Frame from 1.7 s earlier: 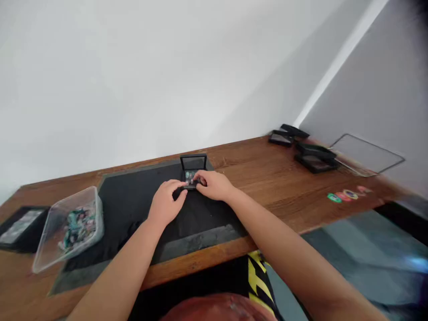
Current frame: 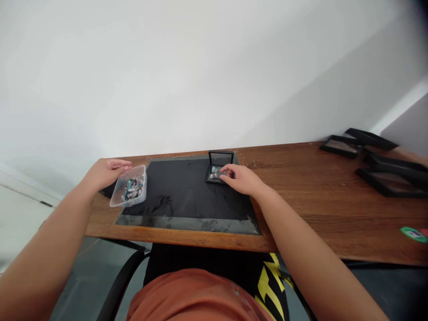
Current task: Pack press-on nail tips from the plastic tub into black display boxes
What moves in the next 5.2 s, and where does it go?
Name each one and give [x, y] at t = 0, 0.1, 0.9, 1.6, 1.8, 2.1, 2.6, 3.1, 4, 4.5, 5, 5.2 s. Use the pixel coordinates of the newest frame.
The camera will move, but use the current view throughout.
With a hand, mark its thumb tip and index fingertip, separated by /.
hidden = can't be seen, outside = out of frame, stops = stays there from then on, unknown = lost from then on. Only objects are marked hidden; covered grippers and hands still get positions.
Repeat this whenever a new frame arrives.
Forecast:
small dark press-on nail tip: hidden [145, 165] [219, 171] [224, 167] [231, 163] [222, 170] [220, 172] [219, 172] [218, 175] hidden hidden hidden
left hand: [135, 167]/[132, 166] [148, 165]/[146, 162] [218, 172]/[216, 171] [219, 171]/[217, 172] [210, 163]/[211, 161] [205, 159]/[206, 155] [206, 161]/[208, 158] [206, 161]/[209, 159] [210, 171]/[211, 171] stops
right hand: [222, 177]/[221, 174] [222, 176]/[221, 174] [220, 172]/[219, 170] [223, 165]/[226, 173] [230, 162]/[234, 167] [223, 173]/[223, 170] [219, 174]/[222, 170] [221, 173]/[223, 173] [221, 176]/[219, 177] [226, 171]/[220, 172] [228, 169]/[228, 166] [224, 174]/[229, 168]

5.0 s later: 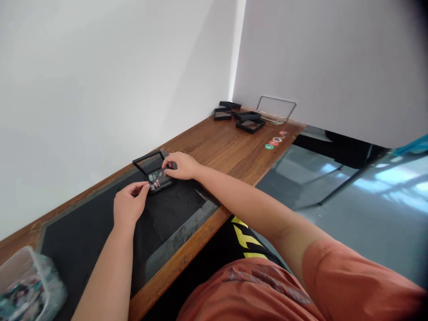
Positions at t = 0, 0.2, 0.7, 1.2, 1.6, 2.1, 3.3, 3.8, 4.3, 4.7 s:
right hand: [166, 172]/[163, 169] [164, 179]/[166, 170] [163, 176]/[163, 174] [163, 176]/[161, 174] [164, 174]/[163, 171] [163, 176]/[161, 171] [160, 182]/[167, 179] [163, 181]/[166, 179] [167, 176]/[169, 176] [167, 177]/[168, 176]

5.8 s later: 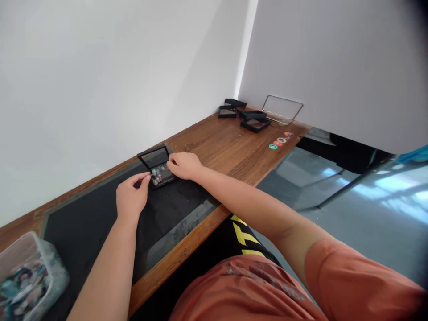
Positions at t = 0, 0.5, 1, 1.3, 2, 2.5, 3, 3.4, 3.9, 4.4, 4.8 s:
left hand: [148, 177]/[149, 174] [150, 177]/[150, 177] [148, 176]/[147, 179] [150, 176]/[149, 178] [150, 177]/[149, 177] [151, 177]/[151, 176] [155, 178]/[156, 176] [156, 174]/[151, 171] [153, 171]/[148, 167] [157, 175]/[153, 168] [156, 183]/[150, 179]
right hand: [168, 162]/[173, 167] [172, 173]/[170, 170] [169, 172]/[169, 169] [166, 170]/[166, 165] [164, 174]/[164, 171] [167, 172]/[168, 172] [168, 171]/[172, 171] [166, 167]/[170, 169] [157, 182]/[152, 173] [157, 184]/[157, 176] [166, 179]/[168, 171]

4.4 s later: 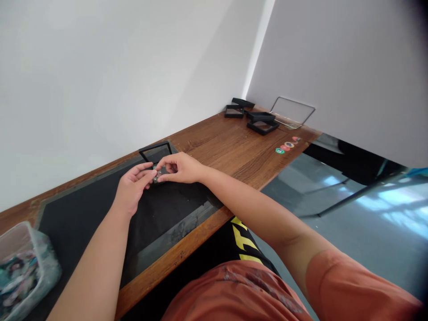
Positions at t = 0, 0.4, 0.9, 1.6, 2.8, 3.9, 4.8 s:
left hand: [157, 172]/[153, 165] [155, 180]/[149, 175] [157, 178]/[154, 177] [158, 177]/[154, 176] [156, 177]/[151, 176] unknown
right hand: [157, 181]/[157, 172] [166, 176]/[169, 168] [165, 178]/[168, 170] [163, 178]/[165, 171] [171, 165]/[170, 163] [169, 168]/[170, 167] [163, 146]/[173, 158]

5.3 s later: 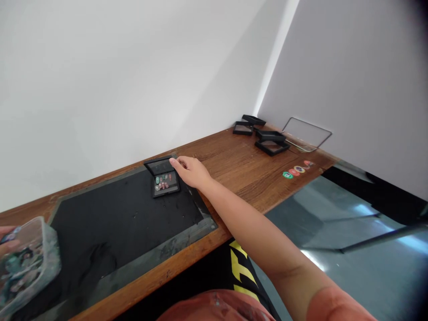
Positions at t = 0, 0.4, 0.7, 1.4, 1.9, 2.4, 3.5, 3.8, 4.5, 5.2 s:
purple patterned press-on nail tip: hidden hidden [144, 176] [160, 186] [163, 187] [172, 177] [174, 187] [172, 189] [168, 190] [168, 189]
right hand: [170, 159]/[176, 171] [171, 166]/[174, 172] [169, 179]/[166, 176] [166, 189]/[158, 183] [162, 184]/[163, 184] [172, 176]/[172, 178] [177, 183]/[181, 189] [176, 190]/[175, 187] [171, 189]/[174, 186] [171, 189]/[170, 185]

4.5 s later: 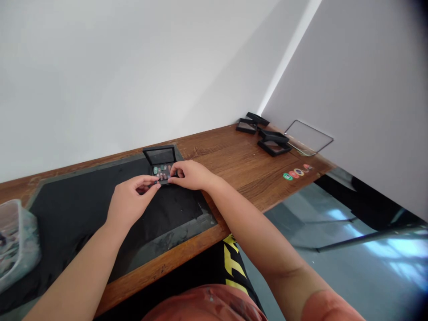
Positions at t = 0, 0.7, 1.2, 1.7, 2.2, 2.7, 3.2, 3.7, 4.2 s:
left hand: [160, 185]/[157, 180] [158, 184]/[156, 180] [145, 176]/[138, 171] [157, 178]/[147, 169] [158, 177]/[152, 171] [158, 177]/[153, 175] [158, 178]/[153, 174] [157, 176]/[153, 172] [153, 177]/[152, 171]
right hand: [169, 181]/[173, 178] [169, 180]/[168, 177] [169, 181]/[169, 175] [162, 181]/[164, 172] [155, 188]/[154, 177] [157, 188]/[156, 180] [161, 185]/[159, 176] [164, 181]/[163, 173] [164, 180]/[163, 172]

